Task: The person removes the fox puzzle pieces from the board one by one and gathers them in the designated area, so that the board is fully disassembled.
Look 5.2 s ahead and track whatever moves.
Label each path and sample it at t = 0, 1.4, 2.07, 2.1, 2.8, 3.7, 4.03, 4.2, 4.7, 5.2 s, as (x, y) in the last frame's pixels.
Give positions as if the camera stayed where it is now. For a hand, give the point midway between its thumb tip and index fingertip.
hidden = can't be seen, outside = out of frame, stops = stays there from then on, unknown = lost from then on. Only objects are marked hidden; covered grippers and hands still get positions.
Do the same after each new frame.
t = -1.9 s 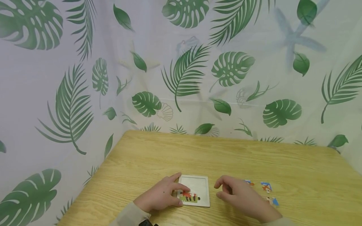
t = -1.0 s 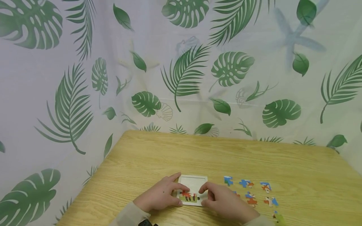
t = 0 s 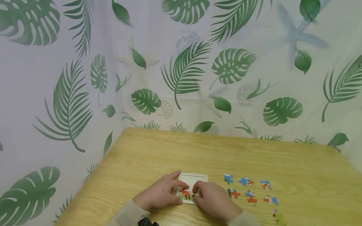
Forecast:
puzzle piece with dark fox legs: (190, 196) (193, 195) (221, 196) (222, 197) (226, 196) (236, 198) (244, 205) (249, 209) (256, 213) (257, 215)
left hand: (192, 187) (191, 185) (190, 181) stops
right hand: (197, 189) (201, 186) (226, 188) (227, 189) (231, 189) (239, 189) (246, 194) (250, 196) (257, 201) (248, 197)

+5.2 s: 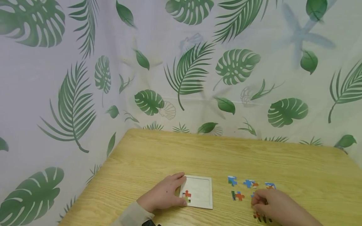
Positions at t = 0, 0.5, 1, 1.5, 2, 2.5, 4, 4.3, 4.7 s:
right hand: (253, 199) (233, 191) (214, 185) (194, 186) (192, 187) (192, 188) (194, 185) (195, 185) (197, 184)

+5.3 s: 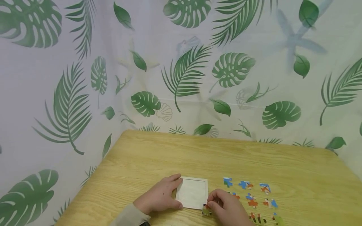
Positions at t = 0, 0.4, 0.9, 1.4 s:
green corner puzzle piece with red-orange patch: (206, 210) (231, 213) (235, 215) hidden
right hand: (211, 194) (232, 198) (235, 199) unknown

